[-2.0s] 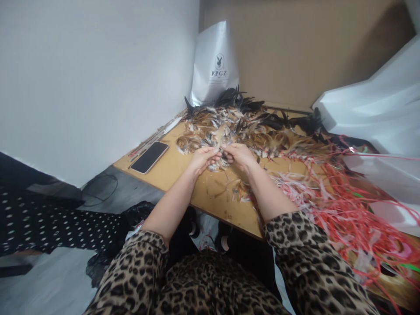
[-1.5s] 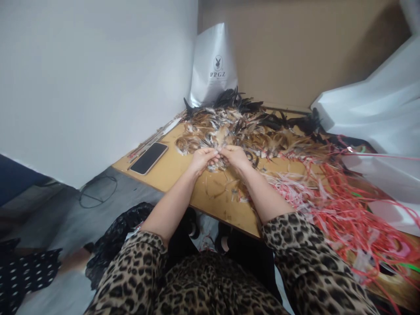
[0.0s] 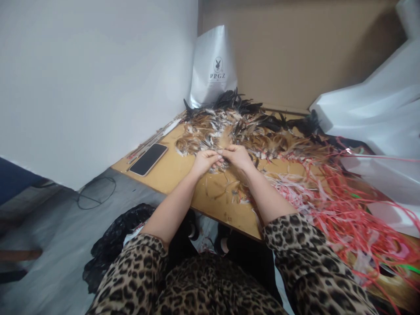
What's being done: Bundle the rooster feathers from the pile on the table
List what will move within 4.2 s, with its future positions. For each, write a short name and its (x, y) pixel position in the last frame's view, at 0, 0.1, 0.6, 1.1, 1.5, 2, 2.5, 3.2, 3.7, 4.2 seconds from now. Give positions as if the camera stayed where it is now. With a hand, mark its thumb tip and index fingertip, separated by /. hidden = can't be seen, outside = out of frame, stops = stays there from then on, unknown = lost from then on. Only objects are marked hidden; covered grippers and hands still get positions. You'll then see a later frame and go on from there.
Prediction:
bunch of brown rooster feathers: (223, 144) (223, 144) (215, 145) (212, 142) (205, 141) (209, 141) (216, 143) (219, 143) (207, 139) (209, 140)
left hand: (224, 157)/(223, 159) (223, 156)/(222, 159) (216, 151)/(216, 151) (214, 150)/(213, 150) (206, 146)/(206, 145) (211, 149)/(211, 148) (216, 151)/(217, 152) (219, 154)/(218, 155) (211, 147)/(210, 149) (212, 147)/(212, 149)
right hand: (218, 151)/(224, 157) (218, 151)/(223, 156) (216, 155)/(216, 151) (218, 152)/(219, 150) (222, 159)/(225, 162) (222, 153)/(224, 155) (222, 147)/(224, 150) (218, 148)/(222, 152) (216, 162)/(217, 163) (219, 154)/(220, 158)

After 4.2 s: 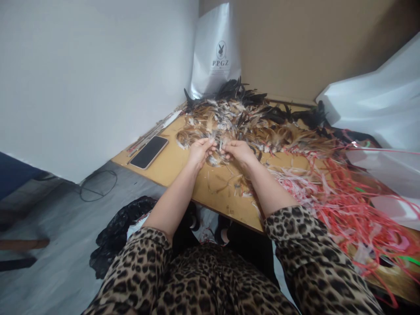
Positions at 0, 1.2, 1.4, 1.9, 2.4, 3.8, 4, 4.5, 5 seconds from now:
bunch of brown rooster feathers: (212, 132) (214, 135) (214, 135) (219, 136) (222, 136) (215, 135) (217, 135) (216, 135) (219, 135)
left hand: (215, 140)/(214, 141) (219, 143)/(217, 146) (218, 143)/(217, 146) (221, 146)/(221, 147) (223, 147)/(221, 148) (218, 143)/(217, 145) (220, 145)/(219, 146) stops
right hand: (222, 147)/(223, 151) (222, 152)/(227, 156) (225, 158)/(226, 159) (224, 143)/(228, 146) (221, 142)/(225, 145) (225, 146)/(226, 147) (225, 144)/(227, 145) (225, 149)/(226, 150) (221, 143)/(224, 146)

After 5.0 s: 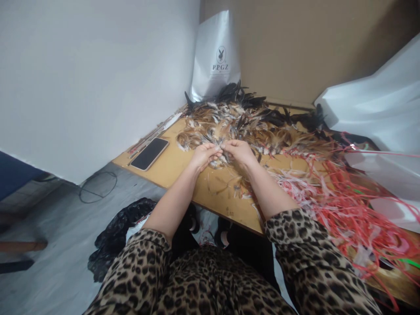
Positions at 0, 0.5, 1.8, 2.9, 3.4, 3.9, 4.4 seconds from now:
right hand: (221, 145)/(224, 148) (221, 145)/(224, 148) (223, 145)/(227, 147) (221, 145)/(225, 150) (226, 144)/(228, 147) (229, 156)/(230, 158) (228, 141)/(230, 144)

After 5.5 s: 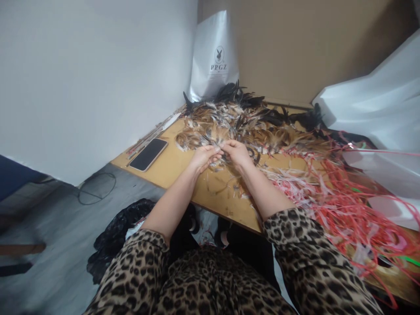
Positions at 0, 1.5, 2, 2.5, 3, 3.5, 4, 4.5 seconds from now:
bunch of brown rooster feathers: (219, 137) (217, 136) (217, 137) (218, 137) (211, 134) (211, 134) (214, 135) (217, 138)
left hand: (221, 149)/(221, 151) (218, 147)/(218, 148) (219, 148)/(218, 150) (222, 148)/(220, 151) (216, 143)/(215, 147) (215, 143)/(214, 146) (217, 145)/(217, 147) (219, 147)/(219, 149)
right hand: (219, 144)/(223, 148) (223, 142)/(224, 145) (220, 143)/(221, 146) (220, 143)/(222, 147) (223, 159)/(222, 160) (223, 154)/(225, 155) (224, 146)/(227, 147) (221, 145)/(224, 147)

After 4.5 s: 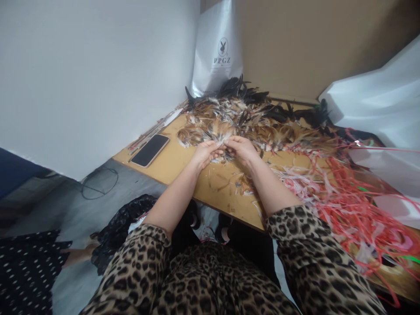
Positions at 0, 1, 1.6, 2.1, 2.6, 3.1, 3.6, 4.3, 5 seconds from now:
bunch of brown rooster feathers: (220, 134) (222, 134) (212, 129) (211, 129) (218, 132) (220, 133) (214, 129) (211, 129) (215, 132)
left hand: (222, 143)/(222, 145) (225, 146)/(224, 149) (215, 140)/(216, 141) (214, 140)/(215, 141) (221, 143)/(222, 144) (224, 144)/(222, 147) (218, 140)/(218, 143) (214, 139)/(215, 140) (219, 143)/(220, 143)
right hand: (224, 142)/(227, 143) (224, 142)/(227, 144) (229, 150)/(227, 146) (224, 147)/(225, 149) (223, 140)/(224, 141) (222, 140)/(225, 143) (226, 144)/(227, 146) (235, 144)/(232, 144) (234, 138)/(230, 135)

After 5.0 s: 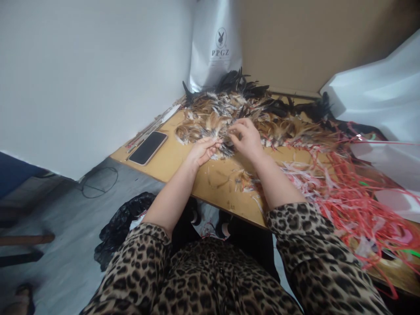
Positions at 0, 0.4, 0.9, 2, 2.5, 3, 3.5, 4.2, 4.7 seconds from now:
bunch of brown rooster feathers: (214, 128) (216, 125) (218, 127) (205, 124) (209, 125) (214, 133) (216, 131) (219, 128) (214, 127)
left hand: (218, 140)/(218, 139) (221, 138)/(220, 139) (221, 139)/(222, 141) (210, 133)/(210, 135) (214, 136)/(214, 137) (222, 143)/(220, 147) (220, 139)/(221, 142) (221, 140)/(219, 142) (216, 135)/(216, 137)
right hand: (233, 134)/(229, 131) (223, 134)/(225, 139) (222, 135)/(225, 138) (222, 149)/(223, 151) (224, 143)/(230, 143) (229, 139)/(235, 140) (224, 138)/(229, 141) (223, 135)/(227, 140) (220, 136)/(221, 141)

